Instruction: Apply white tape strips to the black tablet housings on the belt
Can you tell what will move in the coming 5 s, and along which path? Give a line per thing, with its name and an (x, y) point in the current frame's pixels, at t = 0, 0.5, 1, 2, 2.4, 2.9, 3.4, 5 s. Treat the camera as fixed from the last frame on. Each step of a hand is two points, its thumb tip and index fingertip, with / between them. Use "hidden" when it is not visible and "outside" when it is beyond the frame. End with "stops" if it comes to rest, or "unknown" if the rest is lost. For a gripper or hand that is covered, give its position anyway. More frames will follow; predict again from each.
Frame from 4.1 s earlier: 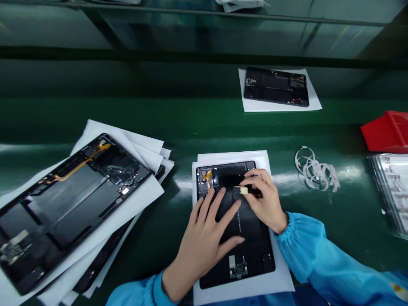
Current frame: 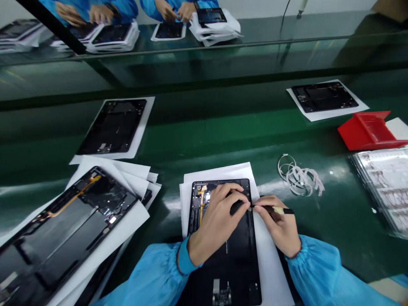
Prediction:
black tweezers with tape-wrapped grip: (275, 210) (277, 209) (279, 206) (277, 211) (281, 215) (230, 204) (232, 199) (248, 233)
left hand: (244, 201)/(247, 205) (234, 204)/(236, 208) (234, 204)/(236, 208) (234, 205)/(236, 207) (237, 203)/(237, 205) (194, 249)/(198, 248) outside/(243, 301) unknown
right hand: (258, 207)/(256, 210) (259, 206)/(258, 208) (259, 203)/(258, 203) (260, 208)/(257, 210) (266, 207)/(263, 210) (228, 208)/(226, 202) (228, 207)/(228, 203) (253, 222)/(244, 221)

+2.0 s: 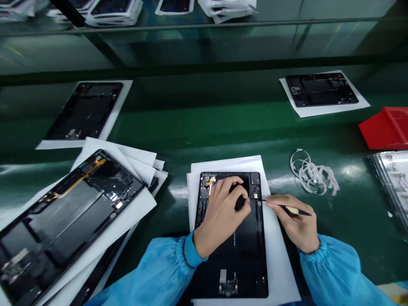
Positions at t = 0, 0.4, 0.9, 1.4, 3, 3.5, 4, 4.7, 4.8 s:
black tweezers with tape-wrapped grip: (289, 208) (294, 212) (238, 197) (240, 192) (257, 228) (364, 200) (257, 216) (247, 205) (246, 206)
white tape backing strip: hidden hidden hidden hidden (243, 246) (320, 185) hidden hidden hidden
left hand: (242, 198)/(245, 201) (245, 197)/(245, 199) (202, 241)/(206, 240) (241, 299)/(250, 293) unknown
right hand: (270, 203)/(268, 205) (277, 203)/(273, 206) (236, 201)/(234, 195) (235, 200)/(236, 196) (264, 217)/(253, 216) (361, 198)/(355, 175) (237, 222)/(237, 198) (243, 204)/(234, 204) (245, 202)/(235, 204)

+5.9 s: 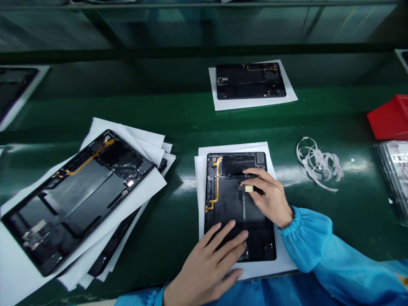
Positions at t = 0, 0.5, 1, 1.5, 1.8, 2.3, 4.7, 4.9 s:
black tweezers with tape-wrapped grip: (249, 189) (249, 188) (248, 186) (270, 187) (280, 196) (281, 208) hidden hidden
black tablet housing on white sheet: (250, 81) (250, 81) (250, 81) (250, 81) (250, 81) (250, 81) (184, 74) (188, 70)
left hand: (242, 264)/(247, 245) (236, 264)/(246, 246) (245, 271)/(244, 224) (244, 203)/(247, 181) (201, 218)/(201, 196) (210, 218)/(203, 197) (141, 49)/(145, 56) (148, 57)/(156, 65)
right hand: (254, 187)/(241, 187) (254, 187)/(241, 186) (255, 187)/(240, 175) (263, 181)/(260, 173) (270, 195)/(280, 190) (273, 205)/(276, 213) unknown

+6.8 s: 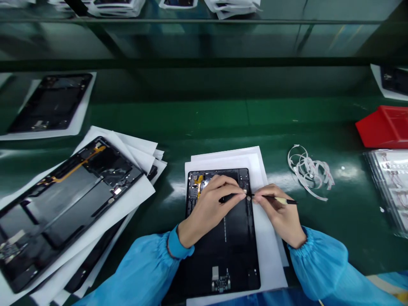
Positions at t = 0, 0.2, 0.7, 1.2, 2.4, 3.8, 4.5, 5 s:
black tweezers with tape-wrapped grip: (278, 200) (280, 199) (281, 197) (279, 196) (280, 198) (245, 300) (248, 217) (347, 192)
white tape backing strip: hidden hidden hidden hidden hidden (233, 252) (234, 245) (316, 178)
left hand: (242, 194)/(245, 193) (237, 194)/(239, 196) (235, 194)/(237, 197) (235, 193)/(238, 196) (235, 193)/(237, 194) (235, 278)/(244, 274) unknown
right hand: (257, 196)/(256, 200) (257, 195)/(257, 198) (257, 194)/(258, 197) (256, 194)/(255, 196) (258, 197)/(259, 198) (259, 289)/(231, 272) (262, 215)/(242, 207) (342, 189)/(335, 174)

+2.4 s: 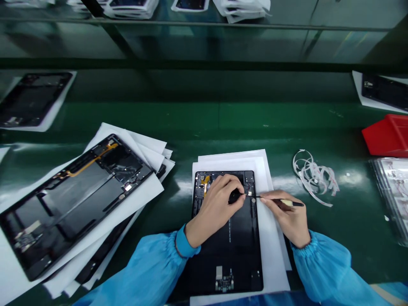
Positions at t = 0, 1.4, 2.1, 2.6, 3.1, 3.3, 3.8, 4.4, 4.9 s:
black tweezers with tape-wrapped grip: (284, 201) (249, 301) (253, 219) (352, 198) (254, 216) (250, 209) (245, 206) (248, 209) (240, 206)
white tape backing strip: hidden (237, 253) (238, 246) (320, 183) hidden hidden hidden hidden hidden
left hand: (240, 194)/(242, 196) (240, 279)/(248, 275) unknown
right hand: (263, 199)/(264, 201) (263, 290)/(236, 272) (266, 218)/(247, 209) (347, 196)/(340, 181) (233, 218)/(231, 197) (233, 212)/(231, 208) (238, 206)/(230, 205) (235, 211)/(230, 214) (239, 205)/(229, 206)

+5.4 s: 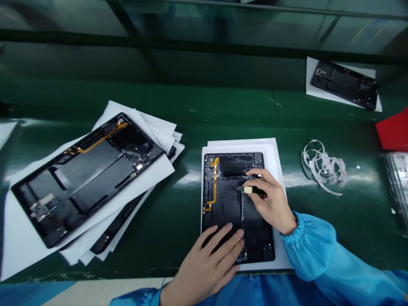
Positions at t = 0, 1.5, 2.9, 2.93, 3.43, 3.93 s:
black tweezers with tape-wrapped grip: (249, 190) (245, 191) (266, 177) (266, 176) (266, 185) (282, 232)
left hand: (241, 264)/(243, 244) (243, 270)/(242, 214) (243, 209)/(244, 186) (244, 209)/(243, 185) (233, 200)/(231, 181) (211, 216)/(203, 191)
right hand: (254, 191)/(241, 189) (253, 191)/(240, 188) (261, 176)/(259, 176) (261, 176)/(259, 176) (260, 187)/(254, 183) (268, 221)/(263, 204)

